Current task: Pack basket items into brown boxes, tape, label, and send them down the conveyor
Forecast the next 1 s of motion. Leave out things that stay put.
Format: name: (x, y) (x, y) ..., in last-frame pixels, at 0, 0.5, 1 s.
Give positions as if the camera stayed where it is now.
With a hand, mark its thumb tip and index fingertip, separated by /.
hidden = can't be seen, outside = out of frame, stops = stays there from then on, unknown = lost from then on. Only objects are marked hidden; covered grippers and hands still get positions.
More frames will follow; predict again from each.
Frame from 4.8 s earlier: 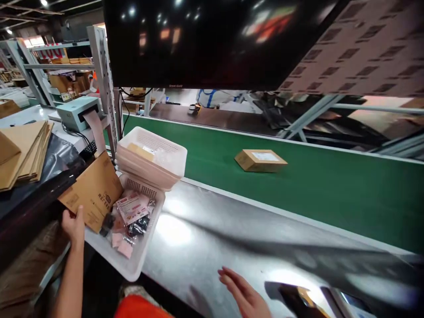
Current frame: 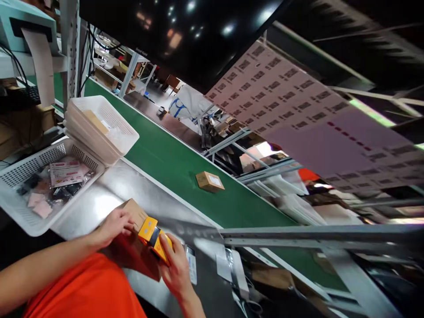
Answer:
brown cardboard box: (136, 240) (133, 233) (129, 226)
yellow tape dispenser: (156, 240) (153, 239) (145, 235)
right hand: (167, 258)/(161, 235) (163, 260)/(154, 234) (153, 251)/(143, 227)

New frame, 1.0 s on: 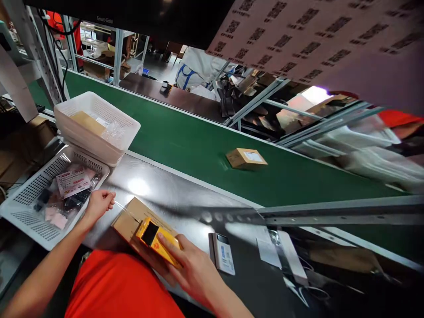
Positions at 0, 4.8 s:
bunch of bagged black parts: (76, 201) (76, 185)
left hand: (117, 193)/(113, 199) (80, 186)/(71, 173)
right hand: (172, 259)/(156, 234) (155, 237)/(149, 236)

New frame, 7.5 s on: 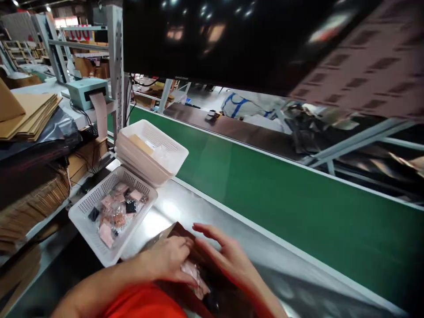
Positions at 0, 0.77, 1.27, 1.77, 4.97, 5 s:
brown cardboard box: (189, 269) (176, 267) stops
bunch of bagged black parts: (197, 283) (180, 252) (171, 235) (171, 235) hidden hidden
bunch of small pink packets: (114, 221) (115, 214) (118, 213) (114, 209) (193, 248) (199, 251)
left hand: (199, 288)/(196, 251) (113, 233)/(110, 208) (114, 231)/(109, 205) (111, 216)/(110, 201) (121, 218)/(124, 206) (121, 218)/(124, 207)
right hand: (198, 237)/(191, 227) (115, 208)/(114, 199) (120, 209)/(128, 192) (114, 206)/(115, 199) (207, 242)/(192, 232) (218, 253)/(202, 241)

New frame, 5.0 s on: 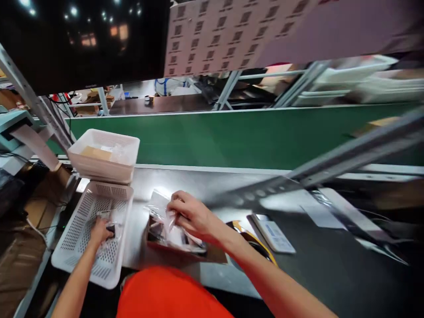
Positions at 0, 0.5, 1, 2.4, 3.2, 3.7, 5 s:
brown cardboard box: (180, 245) (180, 245) (184, 240) (176, 234) (179, 234) (178, 238) (198, 241)
yellow tape dispenser: (252, 243) (252, 243) (252, 243) (252, 243) (252, 243) (252, 243) (236, 253)
bunch of small pink packets: (168, 223) (183, 235) hidden hidden hidden hidden hidden
handful of pink and black packets: (106, 226) (106, 215) (192, 241) (197, 245) (183, 228) hidden hidden
left hand: (111, 235)/(110, 223) (108, 208)/(103, 204) (198, 249)/(190, 222) (183, 241)/(190, 225) (180, 233)/(177, 211) (171, 243)/(179, 229) (183, 233)/(186, 226)
right hand: (179, 215)/(166, 213) (199, 238)/(188, 224) (206, 237)/(195, 228) (218, 241)/(217, 230) (197, 238)/(200, 229) (233, 237)/(227, 223) (242, 262)/(240, 253)

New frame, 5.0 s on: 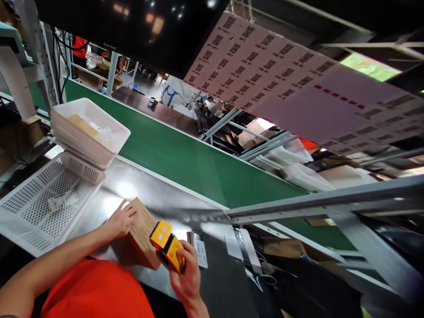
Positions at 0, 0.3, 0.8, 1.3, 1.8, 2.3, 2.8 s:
brown cardboard box: (142, 231) (143, 234) (136, 231) (132, 222) (132, 222) (146, 227) (160, 233)
yellow tape dispenser: (168, 247) (158, 238) (154, 235) (152, 229) (145, 222) (144, 222) (194, 274)
left hand: (134, 222)/(139, 217) (135, 220)/(140, 217) (147, 215)/(147, 222) (121, 187)/(121, 195) (121, 202)/(122, 209) unknown
right hand: (170, 255)/(172, 248) (164, 250)/(164, 242) (160, 249)/(156, 234) (162, 250)/(153, 229) (154, 240)/(145, 222) (152, 238)/(142, 220) (199, 296)/(185, 275)

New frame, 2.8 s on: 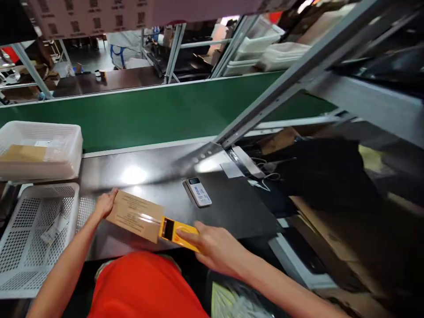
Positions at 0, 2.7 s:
brown cardboard box: (136, 216) (104, 207)
yellow tape dispenser: (179, 234) (182, 218)
white shipping label: (54, 231) (106, 223)
left hand: (116, 188)/(115, 203) (105, 222)/(111, 224)
right hand: (198, 247)/(181, 235) (110, 199)/(107, 198)

